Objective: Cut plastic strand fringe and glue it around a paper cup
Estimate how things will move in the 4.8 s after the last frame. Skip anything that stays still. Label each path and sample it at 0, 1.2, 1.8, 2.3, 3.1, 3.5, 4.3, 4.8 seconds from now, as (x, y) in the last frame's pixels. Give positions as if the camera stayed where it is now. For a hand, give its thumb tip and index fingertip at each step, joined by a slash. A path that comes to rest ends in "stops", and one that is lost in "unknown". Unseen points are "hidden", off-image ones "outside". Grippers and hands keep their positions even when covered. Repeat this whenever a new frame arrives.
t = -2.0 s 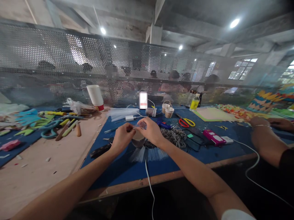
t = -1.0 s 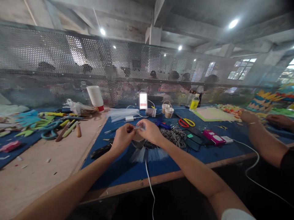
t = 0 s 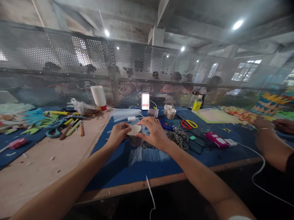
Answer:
left hand: (133, 128)/(132, 128) (133, 131)/(135, 129) (134, 131)/(137, 129) (139, 131)/(139, 129) (120, 125)/(119, 125) (137, 140)/(141, 126) (141, 142)/(142, 127) (141, 144)/(143, 126)
right hand: (137, 134)/(137, 125) (141, 128)/(144, 128) (142, 131)/(144, 128) stops

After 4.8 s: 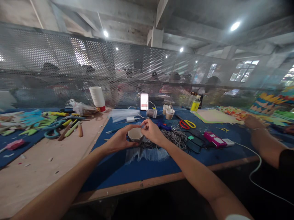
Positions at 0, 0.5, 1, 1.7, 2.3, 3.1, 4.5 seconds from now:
blue hot glue gun: (165, 127) (165, 127) (161, 123) (165, 112) (168, 107) (153, 121) (149, 125)
left hand: (139, 144)/(142, 127) (139, 141)/(140, 126) (137, 140)/(139, 125) (137, 139)/(138, 124) stops
right hand: (142, 130)/(142, 126) (141, 124)/(142, 123) (162, 127)/(164, 124) (167, 116)/(168, 110) (163, 110)/(162, 109) (152, 128)/(153, 129) (149, 131)/(152, 132)

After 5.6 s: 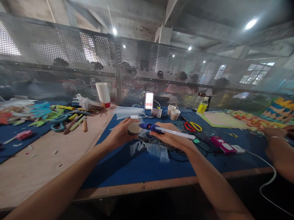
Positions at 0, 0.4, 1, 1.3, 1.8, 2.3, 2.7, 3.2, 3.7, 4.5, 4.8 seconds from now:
brown paper cup with clear fringe: (134, 130) (135, 130) (134, 128) (135, 128) (137, 130) (138, 131) (140, 133) (142, 136) (144, 136) (141, 141) (140, 141)
blue hot glue gun: (152, 128) (148, 129) (156, 120) (163, 117) (168, 121) (166, 122) (168, 127) stops
left hand: (138, 135)/(140, 122) (139, 136)/(141, 123) (139, 134)/(139, 120) (140, 134)/(140, 120) (141, 137)/(142, 122) (143, 139)/(143, 124) (144, 142)/(145, 126) (145, 144)/(147, 128) (147, 146)/(144, 119) (141, 133)/(142, 132) (140, 132)/(141, 132)
right hand: (151, 133)/(156, 132) (148, 135)/(152, 131) (154, 126)/(153, 123) (163, 120)/(166, 116) (169, 126)/(172, 121) (166, 126)/(169, 123) (157, 120)/(158, 118) (149, 130)/(147, 125) (151, 132)/(148, 126) (149, 134)/(143, 127) (149, 134)/(143, 127)

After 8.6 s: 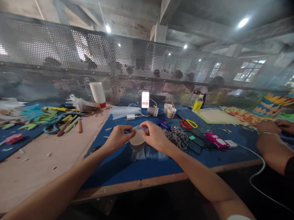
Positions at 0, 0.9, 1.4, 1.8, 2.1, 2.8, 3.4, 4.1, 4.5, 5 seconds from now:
brown paper cup with clear fringe: (137, 141) (137, 138) (133, 132) (132, 132) (132, 132) (134, 136) (132, 134) stops
left hand: (135, 132)/(135, 133) (135, 130)/(136, 132) (129, 124)/(130, 125) (128, 124)/(129, 124) (128, 125)/(130, 124) (131, 127)/(131, 129) (129, 126)/(132, 125) (127, 130)/(130, 129) stops
right hand: (145, 133)/(141, 127) (146, 133)/(141, 126) (142, 129)/(140, 123) (143, 129)/(137, 122) (141, 129)/(139, 120) (140, 131)/(140, 127) (137, 135)/(134, 133) (139, 129)/(137, 125) (161, 123)/(163, 121) (162, 124)/(164, 121)

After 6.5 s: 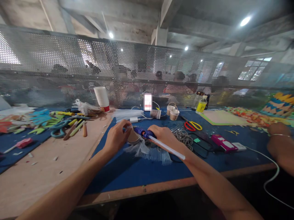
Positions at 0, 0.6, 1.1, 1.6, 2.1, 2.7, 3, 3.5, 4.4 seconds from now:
blue hot glue gun: (143, 133) (143, 135) (144, 134) (148, 130) (148, 130) (148, 129) (147, 130) (148, 129) (150, 125)
right hand: (148, 137)/(148, 133) (148, 138)/(150, 134) (149, 137)/(151, 133) (148, 134)/(152, 132) (148, 136)/(145, 134) (146, 135)/(147, 132) (145, 135)/(146, 132) (146, 134)/(149, 132) (147, 130)/(145, 125)

